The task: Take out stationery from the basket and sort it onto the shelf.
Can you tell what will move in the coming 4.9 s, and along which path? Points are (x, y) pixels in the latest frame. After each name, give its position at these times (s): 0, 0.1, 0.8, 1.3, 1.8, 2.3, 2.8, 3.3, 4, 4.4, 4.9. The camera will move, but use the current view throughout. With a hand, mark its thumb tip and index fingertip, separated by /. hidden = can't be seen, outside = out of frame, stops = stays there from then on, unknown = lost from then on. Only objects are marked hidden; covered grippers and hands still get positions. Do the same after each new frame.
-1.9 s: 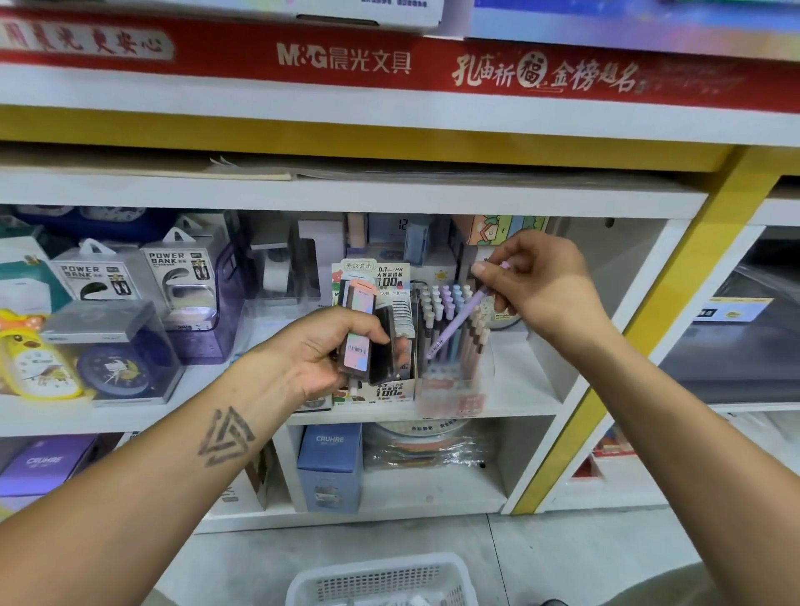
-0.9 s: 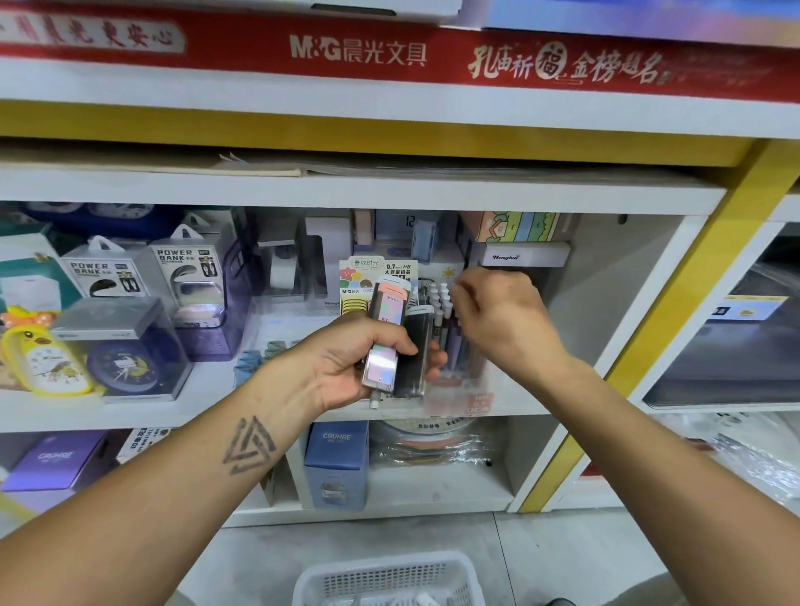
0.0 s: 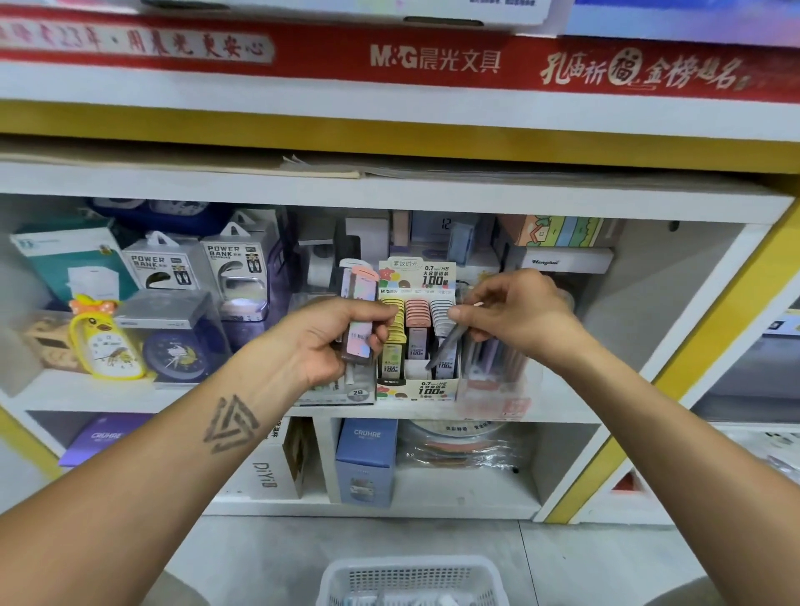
pink-capped lead refill case: (361, 312) (363, 319) (405, 341) (443, 318) (417, 332) (422, 326) (418, 337) (416, 345) (416, 345) hidden hidden
white-capped lead refill case: (449, 342) (456, 340) (445, 358) (445, 358) (445, 358) (445, 358) (445, 358) (445, 358) (445, 358) hidden hidden
white-capped lead refill case: (348, 287) (353, 287) (391, 305) (330, 302) (347, 308) (346, 310) (356, 315) (369, 313) (253, 296) (219, 307) (218, 306)
green eraser: hidden hidden hidden hidden hidden (375, 297) (387, 301) (408, 314) (357, 317) (331, 315) (313, 337)
grey pen: hidden hidden hidden hidden hidden hidden hidden hidden (253, 357) (215, 369) (210, 369)
grey pen: hidden hidden hidden hidden hidden hidden hidden hidden (262, 352) (225, 362) (219, 361)
left hand: (398, 319)/(393, 313) (400, 320)/(394, 315) (431, 317)/(436, 338) (362, 287)/(355, 307) (378, 302)/(368, 313) (376, 300)/(379, 311) (388, 306)/(391, 317) (402, 309)/(407, 321) (268, 281)/(274, 293) (240, 293)/(243, 306) (232, 290)/(243, 306)
right hand: (450, 313)/(468, 315) (447, 314)/(471, 321) (435, 295)/(437, 307) (457, 283)/(459, 274) (420, 305)/(429, 308) (422, 293)/(428, 292) (420, 318)/(425, 319) (429, 294)/(424, 286) (379, 307)/(378, 302) (349, 302)/(339, 296) (318, 327)/(310, 326)

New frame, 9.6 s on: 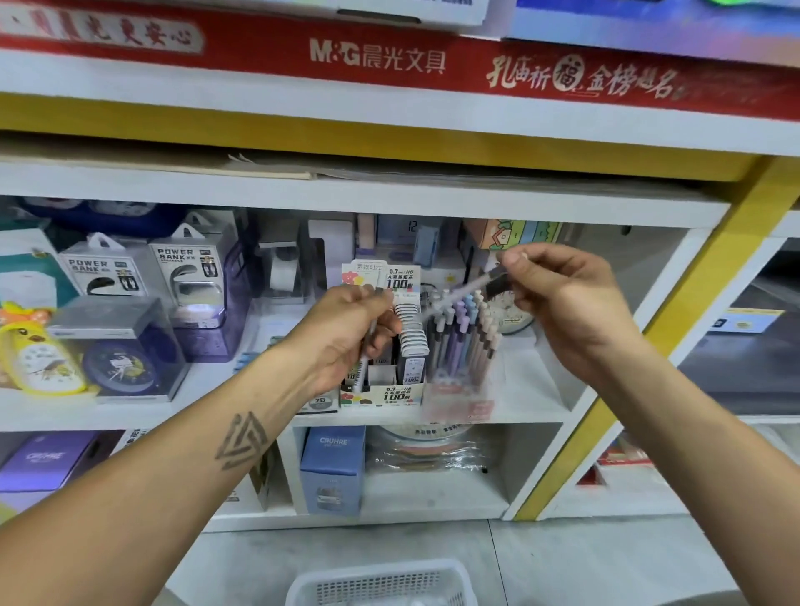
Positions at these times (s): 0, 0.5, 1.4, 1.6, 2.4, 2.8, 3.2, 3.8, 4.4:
grey pen: (465, 290) (442, 351) hidden hidden hidden hidden hidden hidden hidden
grey pen: (368, 350) (390, 345) (458, 333) (450, 350) (438, 358) hidden hidden hidden hidden
left hand: (389, 298)/(393, 304) (398, 325)/(404, 318) (402, 326)/(414, 318) (409, 361)/(421, 341) (396, 363)/(421, 338) (364, 498)/(377, 497) outside outside outside
right hand: (505, 265)/(501, 263) (443, 333)/(451, 322) (476, 297)/(482, 285) (454, 331)/(461, 324) (455, 343)/(440, 334) (430, 490)/(413, 496) outside outside outside

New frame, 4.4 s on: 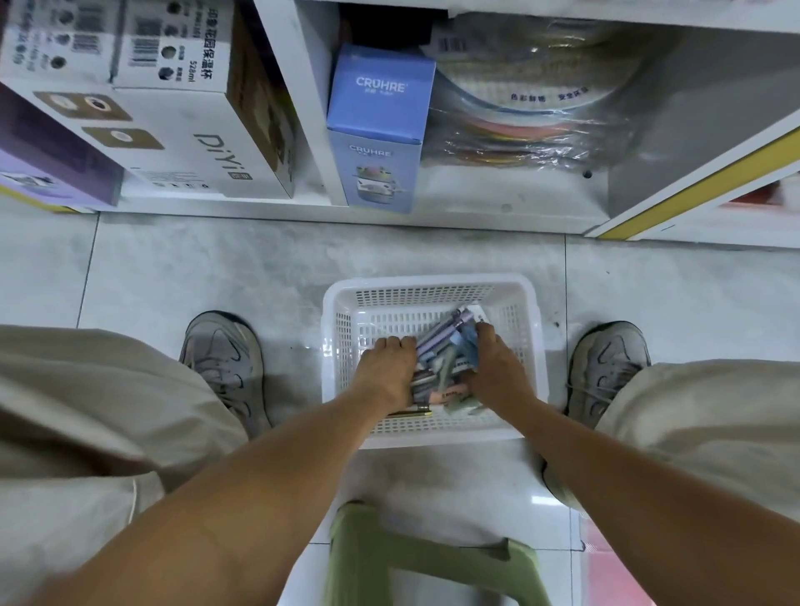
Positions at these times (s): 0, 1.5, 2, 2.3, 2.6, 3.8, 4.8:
bunch of pens with green eraser: hidden (384, 399) (424, 348) (553, 206) hidden hidden hidden
light blue pen: hidden hidden (538, 268) hidden hidden outside hidden
white eraser: hidden (425, 402) (509, 341) outside hidden hidden hidden
pink-capped lead refill case: hidden hidden (514, 311) outside hidden hidden hidden
left hand: (412, 392)/(408, 349) (401, 421)/(409, 410) (470, 366)/(478, 346) (715, 286)/(698, 195) unknown
right hand: (471, 374)/(474, 334) (491, 357)/(493, 342) (585, 228)/(580, 226) unknown

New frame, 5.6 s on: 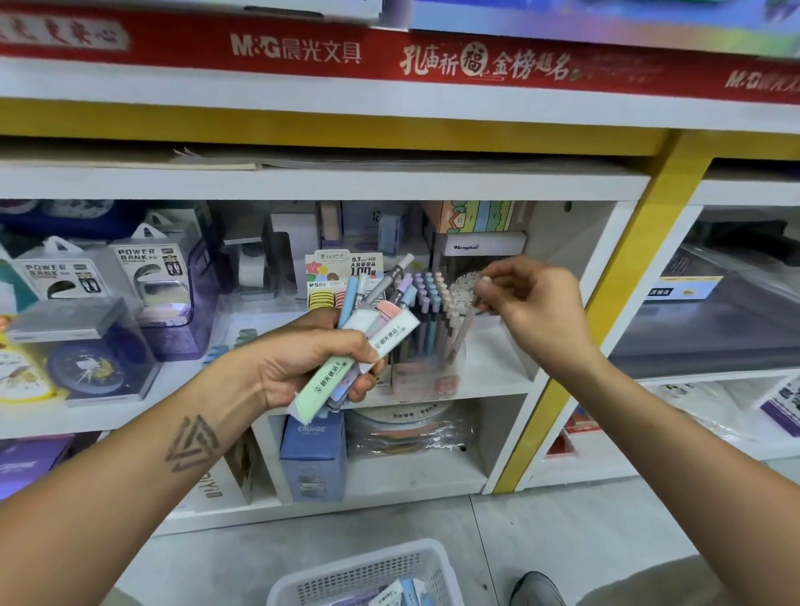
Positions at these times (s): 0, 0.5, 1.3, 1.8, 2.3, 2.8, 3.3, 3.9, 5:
bunch of pens with green eraser: (340, 371) (345, 377) (337, 385) (327, 380) (288, 357) (313, 352) (321, 325) (265, 307) (344, 363)
pale pink pen: (462, 331) (454, 352) hidden hidden hidden hidden hidden hidden hidden
grey pen: (385, 285) (394, 290) (394, 299) (394, 304) (416, 311) (402, 338) hidden hidden hidden
light blue pen: (349, 304) (357, 310) (355, 320) (298, 453) (256, 444) (301, 430) (335, 402) (342, 337) (428, 336)
white eraser: (392, 334) (401, 341) (398, 353) (395, 349) (339, 317) (345, 309) (304, 287) (256, 262) (386, 319)
pink-capped lead refill case: (384, 314) (391, 321) (391, 329) (388, 331) hidden hidden hidden hidden (368, 308)
left hand: (378, 365)/(390, 350) (388, 377)/(394, 359) (380, 388)/(387, 369) (373, 380)/(387, 363) (331, 344)/(339, 332) (347, 334)/(348, 324) (344, 309)/(342, 303) (283, 286)/(274, 280) (383, 343)/(387, 341)
right hand: (479, 290)/(479, 285) (460, 330)/(457, 329) (420, 275)/(417, 277) (431, 274)/(424, 274) (435, 263)/(437, 263) (417, 313)/(418, 311) (380, 324)/(381, 327) (383, 320)/(381, 314) (430, 311)/(437, 313)

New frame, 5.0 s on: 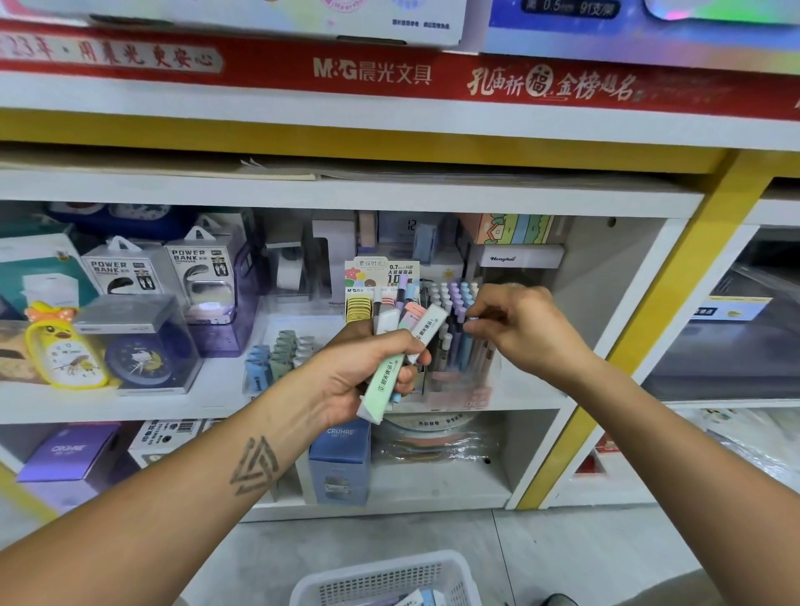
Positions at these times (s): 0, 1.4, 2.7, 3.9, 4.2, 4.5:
bunch of pens with green eraser: (385, 369) (292, 341) (197, 355) (325, 361) (322, 349) (308, 339)
white eraser: (428, 327) (350, 333) (304, 315) hidden hidden hidden
pink-capped lead refill case: (410, 316) (306, 297) (207, 311) (372, 302) (403, 310) (382, 339)
left hand: (425, 352)/(427, 349) (327, 332)/(317, 317) (235, 320)/(231, 328) (371, 330)/(365, 336) (355, 319)/(347, 328) (337, 306)/(325, 314)
right hand: (469, 322)/(476, 324) (369, 289)/(381, 325) (312, 307)/(311, 302) (387, 282)/(386, 282) (415, 279)/(419, 278) (376, 316)/(380, 315)

